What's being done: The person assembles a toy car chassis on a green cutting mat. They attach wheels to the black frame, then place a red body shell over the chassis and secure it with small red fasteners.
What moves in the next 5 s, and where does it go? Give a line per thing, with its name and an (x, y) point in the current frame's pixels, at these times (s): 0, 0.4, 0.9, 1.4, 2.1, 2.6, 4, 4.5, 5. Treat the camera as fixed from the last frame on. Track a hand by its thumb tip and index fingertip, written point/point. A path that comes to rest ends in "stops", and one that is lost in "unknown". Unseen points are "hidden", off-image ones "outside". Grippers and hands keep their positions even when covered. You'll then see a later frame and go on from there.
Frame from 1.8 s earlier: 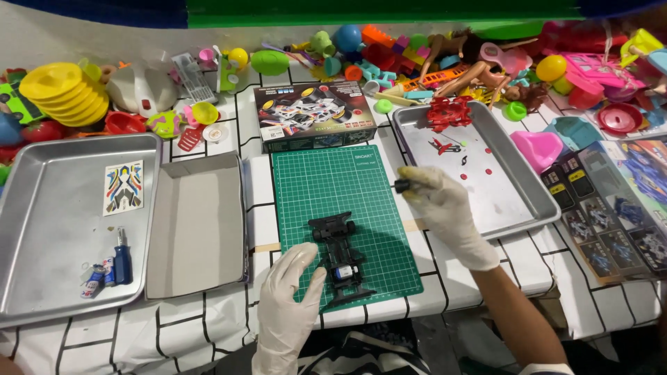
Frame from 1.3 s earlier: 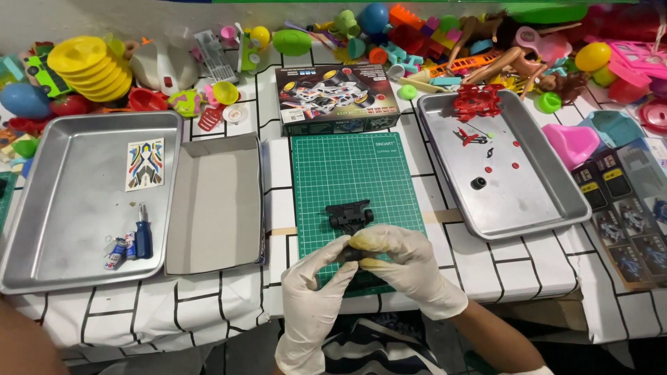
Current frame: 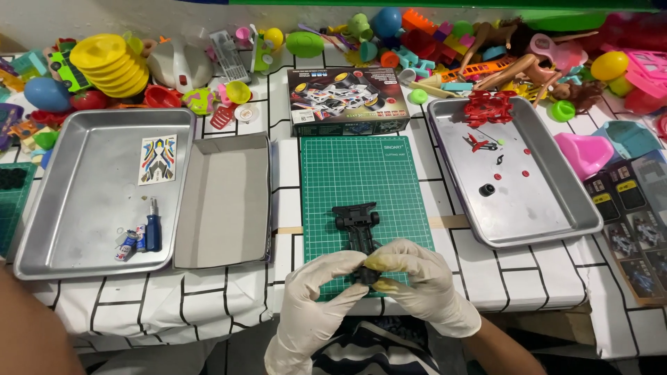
black toy wheel: (367, 275) (367, 282) (352, 268) (405, 260) (471, 192) stops
small red and black part: (485, 145) (485, 145) (485, 145) (485, 145) (485, 145) (491, 143) (355, 236) (343, 232) hidden
left hand: (369, 285)/(362, 265) (367, 294)/(359, 277) (351, 280)/(343, 254) (330, 269)/(333, 266) (333, 267)/(333, 248) (355, 277)/(332, 239) (370, 293)/(344, 237) (371, 293)/(346, 241) (373, 297)/(337, 234)
right hand: (373, 279)/(374, 258) (371, 288)/(370, 271) (361, 273)/(373, 244) (402, 267)/(405, 246) (486, 189)/(473, 181) (507, 150)/(502, 149) (369, 245)/(361, 237) (361, 239)/(352, 235) (372, 239)/(352, 238)

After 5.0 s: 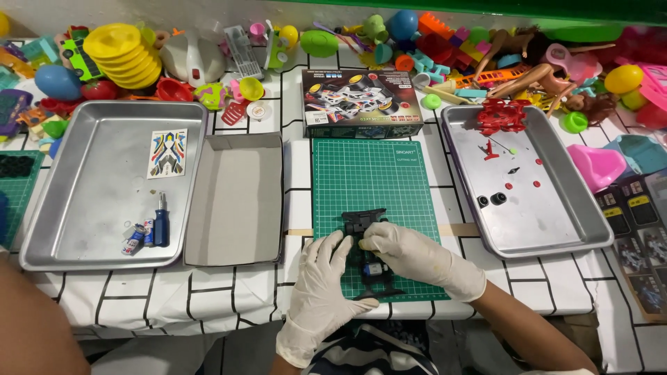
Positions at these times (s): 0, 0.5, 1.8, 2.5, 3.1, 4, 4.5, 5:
black toy wheel: (498, 198) (498, 198) (498, 198) (498, 198) (498, 198) (386, 263) (358, 273) (358, 280)
thin metal axle: (500, 145) (500, 145) (500, 145) (512, 158) (522, 171) (454, 242) (396, 302) (378, 284)
left hand: (382, 303)/(348, 237) (381, 301)/(355, 237) (378, 302)/(354, 233) (378, 297)/(352, 234) (372, 285)/(342, 226) (385, 281)/(384, 258) (366, 280)/(368, 260) (368, 292)/(360, 269)
right hand: (383, 244)/(363, 242) (399, 239)/(387, 234) (411, 233)/(401, 218) (504, 143)/(497, 144) (536, 175)/(519, 172) (390, 269)/(441, 258) (394, 287)/(392, 281) (386, 286)/(380, 279)

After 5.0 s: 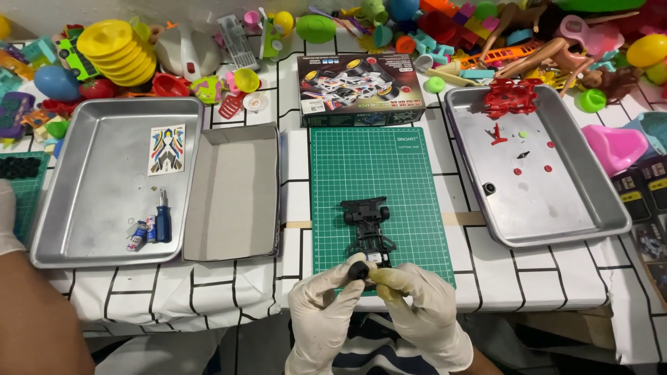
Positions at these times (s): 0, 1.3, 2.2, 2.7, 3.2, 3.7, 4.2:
black toy wheel: (359, 271) (370, 275) (421, 240) (443, 245) (451, 240) (455, 254) (430, 265)
thin metal axle: (374, 276) hidden (400, 247) (415, 247) (420, 231) (440, 236) (414, 248)
left hand: (365, 284)/(357, 260) (372, 284)/(362, 266) (386, 280)/(364, 235) (380, 295)/(354, 237) (344, 255)/(373, 224) (391, 269)/(363, 203) (379, 253)/(353, 209)
right hand: (383, 278)/(376, 271) (401, 275)/(391, 291) (421, 247)/(414, 226) (440, 256)/(431, 234) (446, 247)/(448, 229) (447, 258)/(452, 245) (420, 269)/(426, 255)

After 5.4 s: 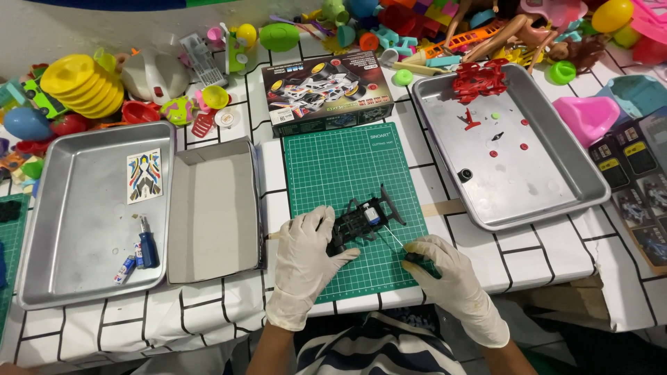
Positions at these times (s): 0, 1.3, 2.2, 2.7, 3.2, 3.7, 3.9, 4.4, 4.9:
black toy wheel: (413, 257) (400, 246) (392, 237) stops
thin metal axle: (395, 239) (389, 228) (382, 222) stops
small green gear: (495, 116) (495, 116) (495, 116) (495, 116) (463, 124) (426, 133) (388, 164) (369, 197) hidden
left hand: (361, 251)/(330, 212) (364, 252)/(331, 211) (363, 251)/(329, 210) (354, 252)/(322, 211) (347, 250)/(320, 210) (347, 247)/(320, 209) (348, 247)/(320, 209) (348, 246)/(322, 208) (356, 249)/(326, 203)
right hand: (404, 262)/(407, 251) (395, 249)/(398, 235) (386, 243)/(391, 222) (504, 137)/(501, 125) (502, 113)/(496, 111) (427, 142)/(421, 130) (390, 170)/(382, 165) (373, 197)/(366, 198) (411, 214)/(401, 205)

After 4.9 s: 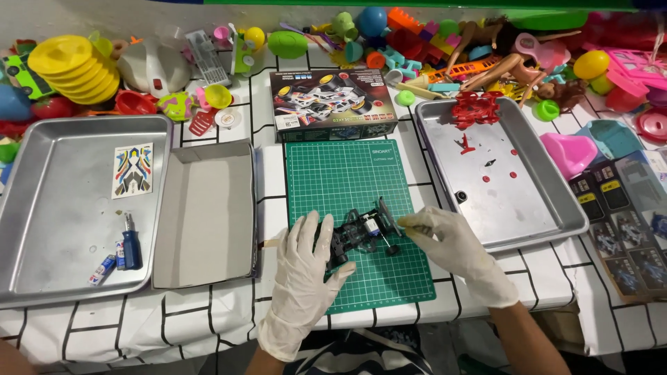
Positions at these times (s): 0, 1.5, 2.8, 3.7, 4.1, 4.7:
black toy car chassis: (354, 232) (357, 237) (360, 233) (361, 231) (368, 235) (367, 234)
black toy wheel: (392, 250) (398, 247) (402, 249) (403, 247) (400, 246) (386, 268)
left hand: (355, 264)/(328, 216) (373, 214)/(376, 215) (378, 249)/(373, 214) (383, 258)/(367, 219) (380, 264)/(375, 202) (387, 269)/(369, 199)
right hand: (409, 233)/(400, 224) (392, 251)/(392, 240) (388, 256)/(401, 246) (393, 253)/(400, 252) (387, 256)/(397, 250) (469, 203)/(472, 195)

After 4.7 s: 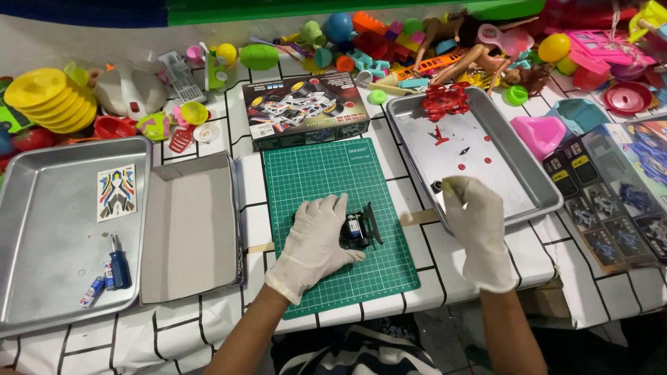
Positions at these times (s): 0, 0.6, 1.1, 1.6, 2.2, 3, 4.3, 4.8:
black toy car chassis: (345, 230) (339, 244) (333, 252) (334, 253) (336, 253) (326, 243) stops
black toy wheel: (437, 186) (440, 189) (373, 200) (347, 227) (347, 229) (341, 222) (344, 213) (344, 213)
left hand: (367, 262)/(344, 197) (349, 264)/(337, 215) (360, 276)/(334, 219) (364, 280)/(337, 225) (364, 286)/(337, 223) (318, 276)/(301, 218) (334, 272)/(299, 206) (322, 265)/(278, 212)
right hand: (443, 191)/(444, 183) (440, 197)/(435, 188) (369, 211)/(374, 190) (348, 233)/(345, 222) (353, 235)/(347, 224) (352, 266)/(335, 208) (368, 238)/(366, 179) (444, 137)/(444, 124)

